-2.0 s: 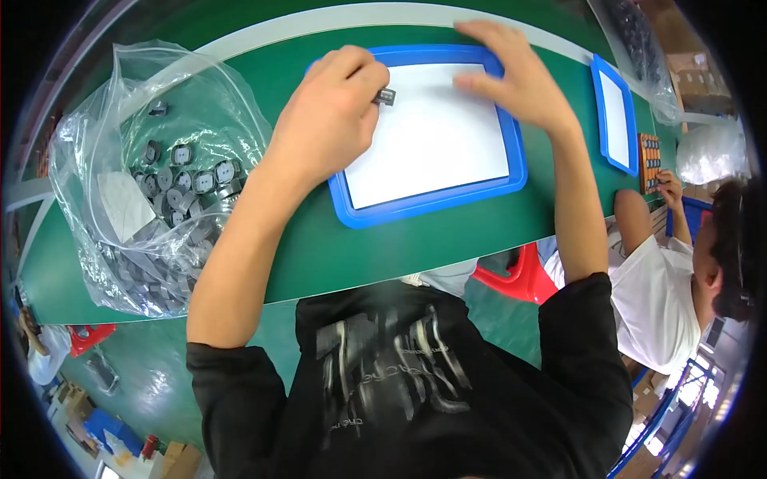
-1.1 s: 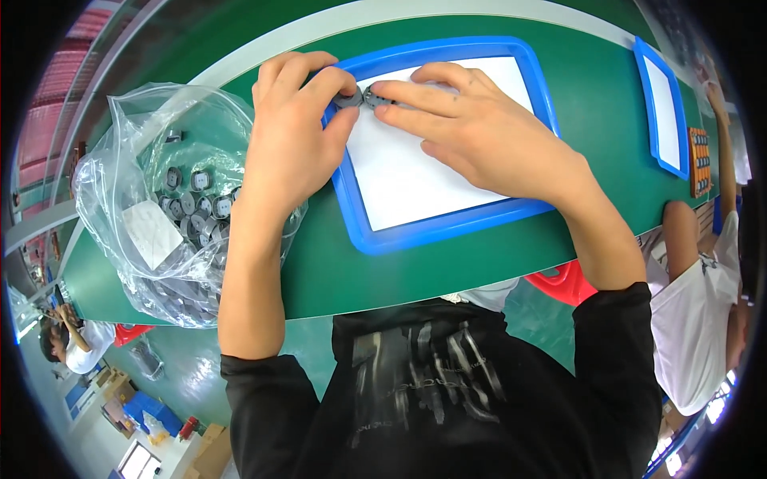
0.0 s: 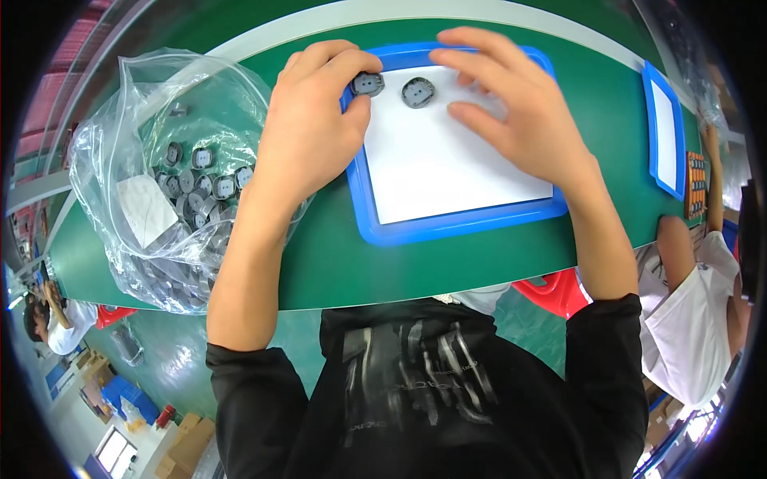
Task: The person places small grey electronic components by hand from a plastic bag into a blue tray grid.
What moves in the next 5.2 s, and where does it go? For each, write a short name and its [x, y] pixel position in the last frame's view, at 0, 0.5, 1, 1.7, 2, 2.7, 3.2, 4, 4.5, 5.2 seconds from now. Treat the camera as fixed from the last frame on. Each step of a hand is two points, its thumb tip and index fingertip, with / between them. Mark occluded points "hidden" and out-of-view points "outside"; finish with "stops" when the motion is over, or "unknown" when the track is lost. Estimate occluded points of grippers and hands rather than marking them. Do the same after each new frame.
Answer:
small grey component: [368, 84] [380, 85] [391, 85] [403, 73] stops
small grey component: [417, 92] [424, 85] [417, 80] [438, 71] stops
left hand: [366, 100]/[372, 66] [413, 98]/[423, 73] [397, 93]/[403, 69] [89, 428]/[52, 382] unknown
right hand: [460, 105]/[435, 57] [512, 47]/[508, 47] [506, 46]/[502, 46] [715, 145]/[718, 118] unknown

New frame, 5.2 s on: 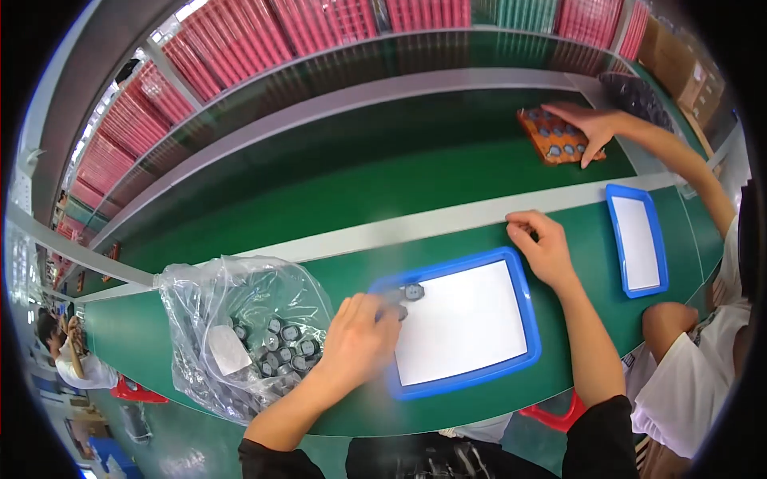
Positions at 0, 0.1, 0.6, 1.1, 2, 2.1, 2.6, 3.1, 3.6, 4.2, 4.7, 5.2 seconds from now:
small grey component: [429, 353] [429, 353] [429, 353] [452, 336] [425, 322] [419, 322] [421, 312] stops
small grey component: hidden hidden hidden hidden hidden hidden hidden hidden hidden hidden [398, 334] [423, 336]
left hand: [394, 326]/[393, 313] [393, 330]/[394, 316] [432, 373]/[452, 350] [430, 360]/[446, 343] [424, 335]/[431, 332] [421, 333]/[425, 329] [378, 322]/[382, 307] [287, 338]/[293, 321] [304, 329]/[294, 321] [397, 362]/[408, 343] [401, 350]/[408, 333] [298, 340]/[296, 325]

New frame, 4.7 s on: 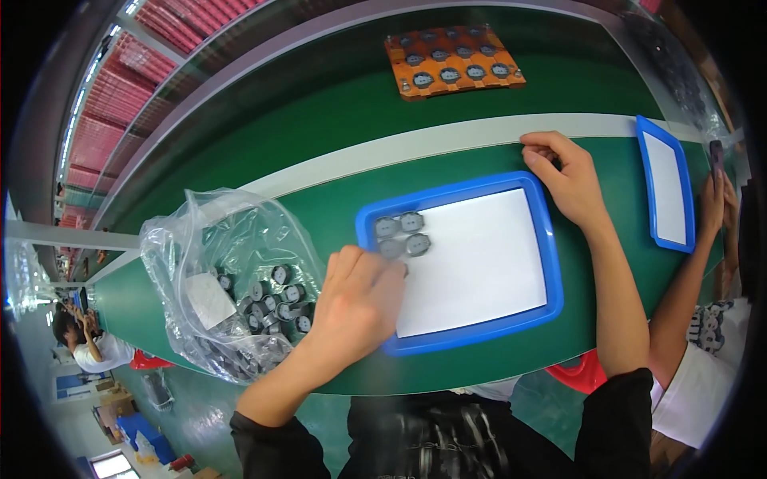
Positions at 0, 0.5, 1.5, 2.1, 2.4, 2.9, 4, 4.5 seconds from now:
small grey component: [400, 269] [468, 271] stops
small grey component: hidden [284, 261] hidden [451, 294] stops
small grey component: hidden hidden hidden hidden [395, 288] [558, 324] [602, 314] [602, 314]
left hand: [399, 288]/[407, 268] [286, 280]/[282, 263] [454, 310]/[468, 289] [357, 326]/[355, 291] [392, 314]/[392, 275] [547, 342]/[569, 312] [521, 332]/[540, 293] [492, 312]/[505, 281]
right hand: [529, 155]/[523, 144] [532, 155]/[527, 142] [574, 157]/[566, 143] unknown

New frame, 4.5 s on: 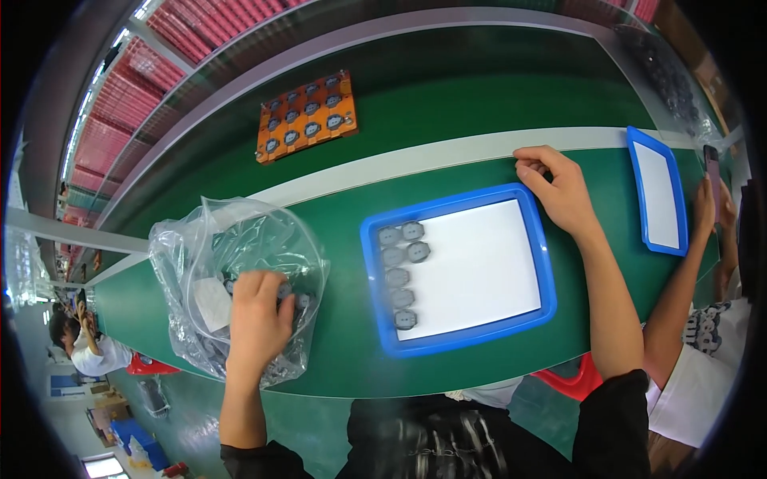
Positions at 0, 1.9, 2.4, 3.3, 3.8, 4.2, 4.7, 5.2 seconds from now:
small grey component: hidden [359, 279] [525, 275] [530, 228] stops
left hand: [282, 298]/[281, 279] [353, 297]/[351, 265] [496, 295]/[512, 263] [369, 261]/[373, 245] [397, 273]/[406, 249] [392, 264]/[396, 244] [384, 245]/[381, 234] [370, 249]/[375, 228]
right hand: [521, 170]/[516, 157] [569, 160]/[562, 148] [572, 156]/[565, 145] [569, 155]/[562, 143] [560, 154]/[554, 141] stops

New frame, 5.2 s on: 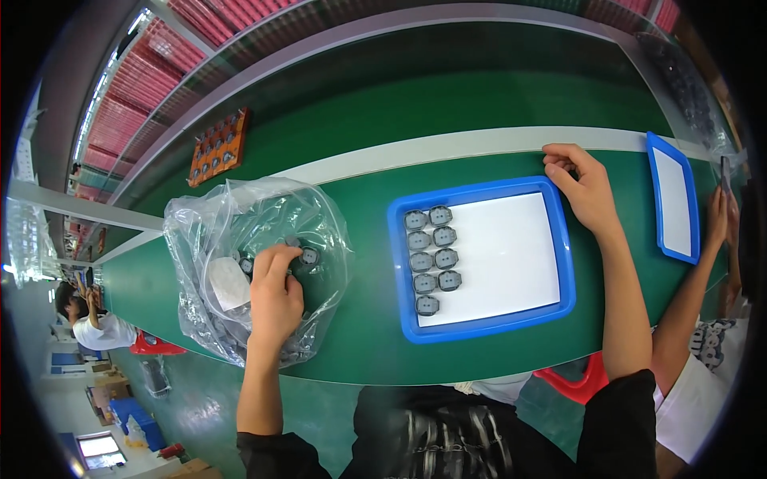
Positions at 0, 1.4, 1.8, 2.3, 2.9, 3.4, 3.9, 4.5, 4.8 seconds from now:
left hand: [289, 273]/[291, 253] [418, 331]/[441, 311] [399, 334]/[423, 294] [264, 276]/[266, 246] [410, 248]/[423, 225] [437, 236]/[447, 219] [249, 268]/[248, 251] [287, 262]/[286, 248] [309, 267]/[306, 242]

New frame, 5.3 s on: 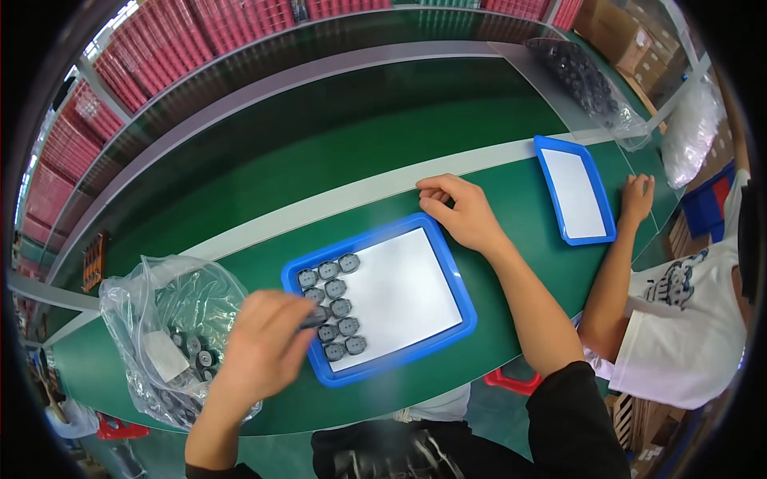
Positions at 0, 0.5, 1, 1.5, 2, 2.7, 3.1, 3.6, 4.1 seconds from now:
small grey component: [313, 319] [331, 301] [349, 283] [349, 283] [349, 283] [349, 283] [349, 283] [349, 283] hidden
small grey component: hidden hidden hidden hidden [243, 325] [254, 356] [288, 330] [365, 302] [355, 303]
left hand: [303, 334]/[308, 303] [351, 298]/[362, 277] [221, 339]/[214, 316] [240, 380]/[234, 358] [247, 340]/[243, 313] [253, 371]/[253, 352] [290, 343]/[287, 317] [356, 316]/[366, 292] [335, 315]/[347, 288]
right hand: [424, 203]/[419, 188] [426, 202]/[420, 187] [429, 202]/[422, 187] [405, 203]/[402, 187] [430, 202]/[424, 187] stops

